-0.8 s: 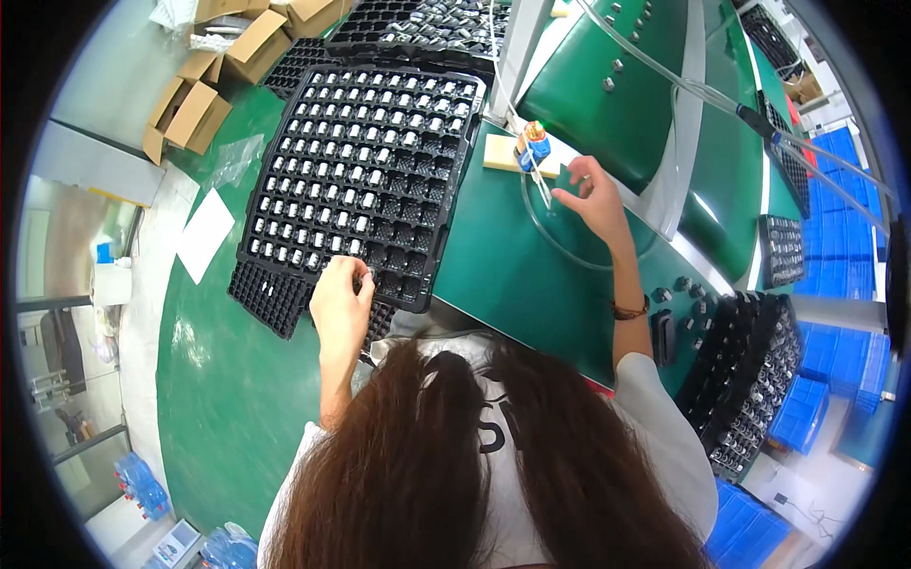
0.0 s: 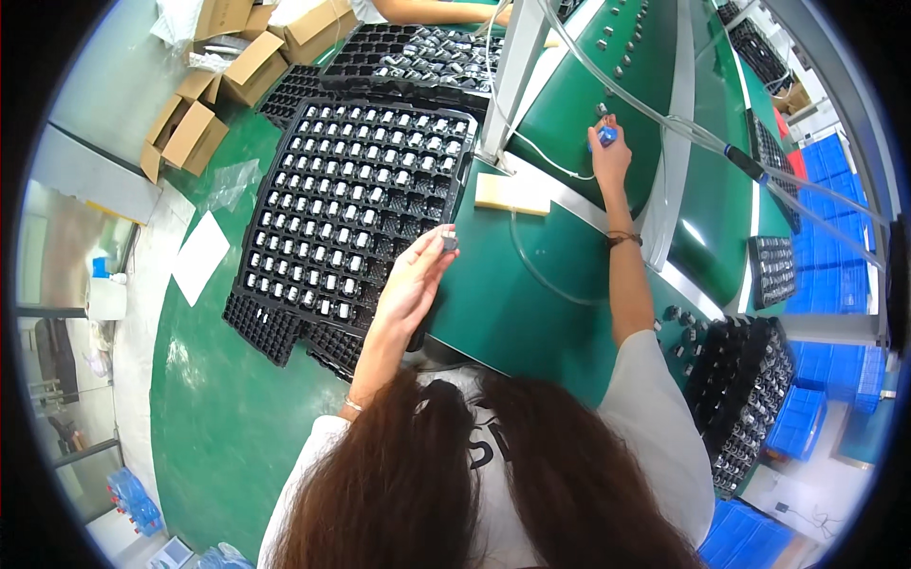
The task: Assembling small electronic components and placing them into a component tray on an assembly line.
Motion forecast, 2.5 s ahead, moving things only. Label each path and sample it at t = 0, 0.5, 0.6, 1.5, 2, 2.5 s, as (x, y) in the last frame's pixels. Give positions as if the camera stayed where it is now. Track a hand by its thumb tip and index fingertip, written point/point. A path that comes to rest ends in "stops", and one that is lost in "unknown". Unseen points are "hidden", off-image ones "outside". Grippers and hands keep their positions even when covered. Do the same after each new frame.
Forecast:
blue and orange clamp tool with cable: (608, 135) (533, 207) (518, 219) (532, 180) (529, 180) (552, 153)
small gray electronic component: (450, 242) (492, 225) (488, 229) hidden hidden hidden
small gray electronic component: hidden hidden hidden hidden (354, 285) (430, 258)
left hand: (437, 240)/(449, 230) (484, 233)/(484, 217) (484, 237)/(484, 221) (352, 313)/(342, 308) (337, 282)/(345, 280) (415, 248)/(433, 243)
right hand: (590, 129)/(609, 121) (525, 193)/(515, 189) (510, 211)/(501, 205) (508, 191)/(534, 170) (539, 230)/(559, 203) (535, 155)/(550, 148)

